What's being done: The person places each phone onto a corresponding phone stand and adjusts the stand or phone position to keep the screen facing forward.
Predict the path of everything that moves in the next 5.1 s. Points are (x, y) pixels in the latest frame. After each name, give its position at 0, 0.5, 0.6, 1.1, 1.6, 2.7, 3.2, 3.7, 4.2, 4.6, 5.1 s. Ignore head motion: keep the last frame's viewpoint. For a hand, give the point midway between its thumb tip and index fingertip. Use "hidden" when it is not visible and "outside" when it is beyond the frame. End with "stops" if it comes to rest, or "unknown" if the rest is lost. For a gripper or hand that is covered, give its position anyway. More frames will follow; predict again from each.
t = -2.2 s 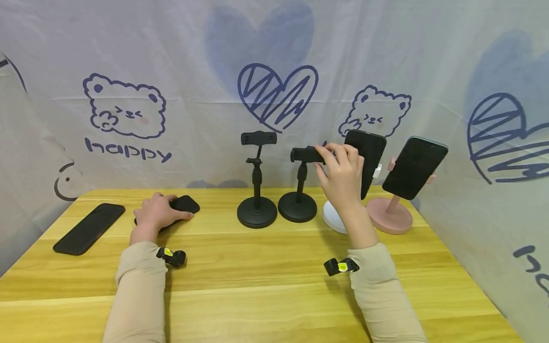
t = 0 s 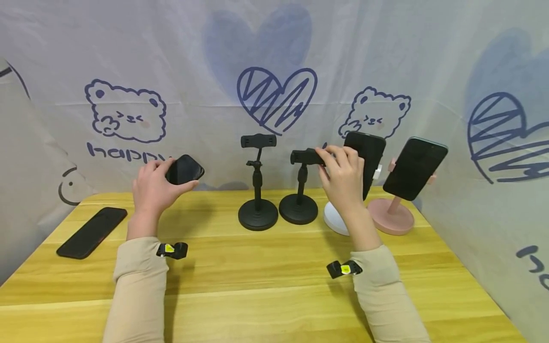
black smartphone: (177, 175) (178, 169) (178, 167) (185, 162) (198, 160) (234, 165) (247, 169) (252, 174) (252, 173) (256, 172) (264, 169)
left hand: (188, 171) (189, 165) (189, 164) (195, 159) (209, 156) (241, 162) (253, 166) (258, 169) (259, 169) (262, 169) (269, 164)

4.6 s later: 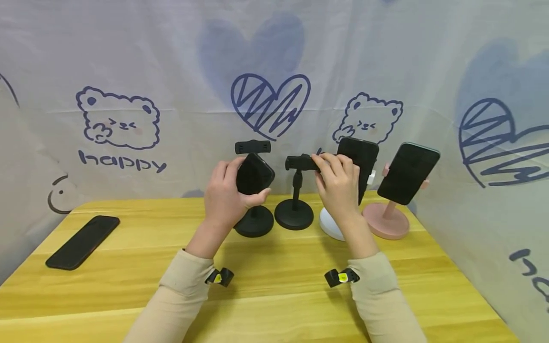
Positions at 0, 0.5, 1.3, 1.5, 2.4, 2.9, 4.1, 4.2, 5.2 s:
black smartphone: (250, 178) (259, 175) (274, 169) (278, 169) (295, 165) stops
left hand: (256, 175) (263, 170) (276, 161) (279, 157) (296, 154) (301, 157) (303, 154) (303, 153) (298, 151)

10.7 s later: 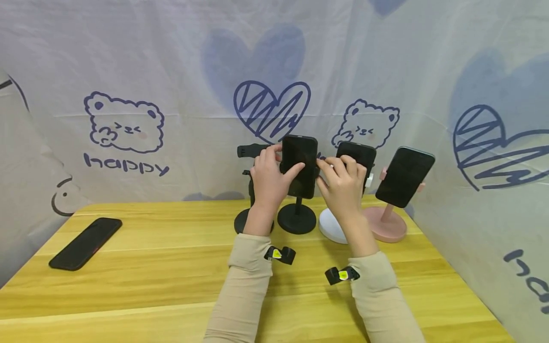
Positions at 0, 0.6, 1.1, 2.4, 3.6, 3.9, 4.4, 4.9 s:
left hand: (291, 156) (292, 157) (291, 158) (281, 183) (249, 203) (234, 206) (206, 202) (171, 196)
right hand: (316, 165) (317, 164) (317, 167) (317, 170) (303, 174) (301, 174) (292, 173) (285, 171)

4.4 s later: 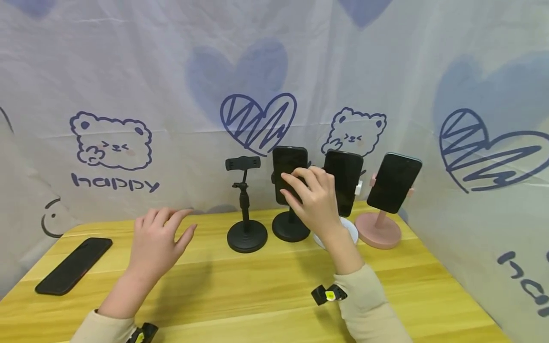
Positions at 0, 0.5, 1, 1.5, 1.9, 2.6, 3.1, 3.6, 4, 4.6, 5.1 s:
left hand: (195, 216) (159, 211) (134, 209) (114, 219) (107, 228) (83, 239) (85, 253) (88, 260) stops
right hand: (280, 182) (273, 181) (264, 175) (258, 171) (258, 165) (252, 162) (250, 159) (256, 159) (255, 158) (250, 164) (247, 164)

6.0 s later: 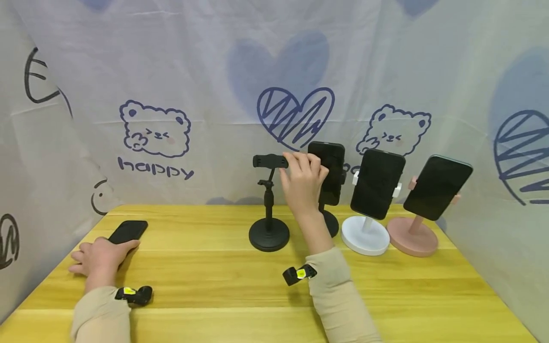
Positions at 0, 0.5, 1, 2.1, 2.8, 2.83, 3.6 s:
black smartphone with red side button: (118, 243) (119, 239) (119, 228) (127, 202) (127, 195) (127, 194) (130, 186)
left hand: (128, 239) (127, 236) (127, 225) (133, 199) (134, 191) (134, 190) (137, 182)

